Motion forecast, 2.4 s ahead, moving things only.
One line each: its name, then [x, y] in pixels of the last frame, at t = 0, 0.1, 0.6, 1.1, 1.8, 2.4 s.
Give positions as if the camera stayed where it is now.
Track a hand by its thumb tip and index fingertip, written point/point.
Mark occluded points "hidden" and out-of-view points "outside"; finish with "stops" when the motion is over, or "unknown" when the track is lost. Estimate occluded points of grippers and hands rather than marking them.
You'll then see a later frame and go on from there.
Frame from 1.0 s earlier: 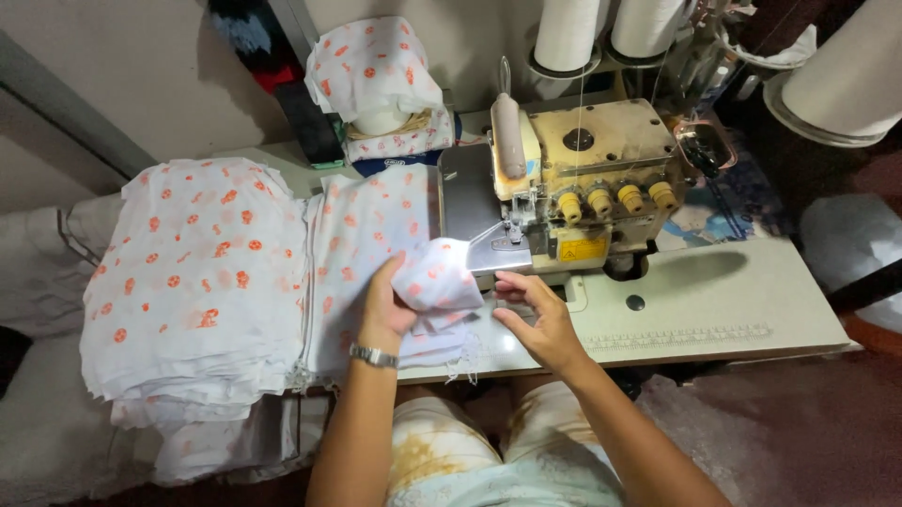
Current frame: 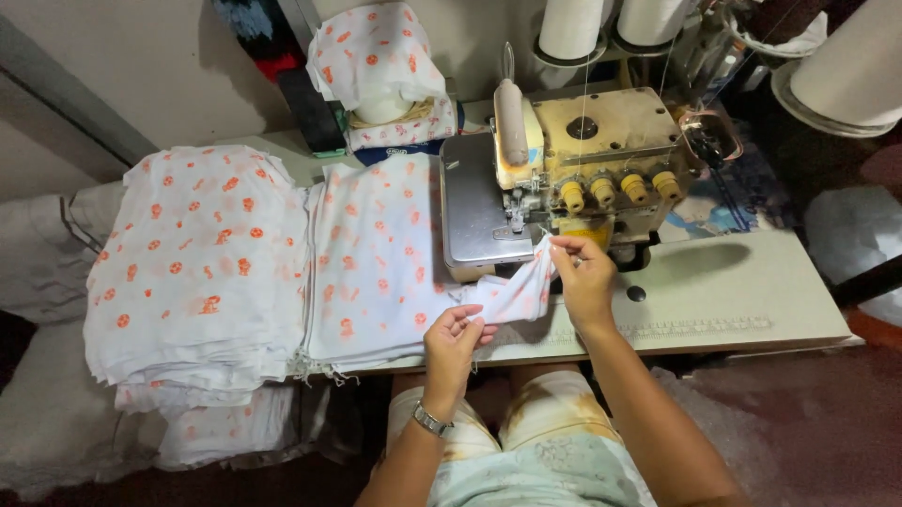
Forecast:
white fabric piece with orange print: [512, 293] [516, 298] [487, 351] [395, 399] [318, 450] [274, 181]
left hand: [480, 319]/[479, 306] [471, 320]/[473, 309] [468, 326]/[491, 313] [283, 385]/[303, 344] [115, 383]/[66, 356] [154, 185]/[166, 212]
right hand: [549, 247]/[551, 237] [558, 260]/[562, 250] [493, 338]/[500, 267] [489, 356]/[489, 363] [428, 319]/[434, 324] [378, 205]/[372, 213]

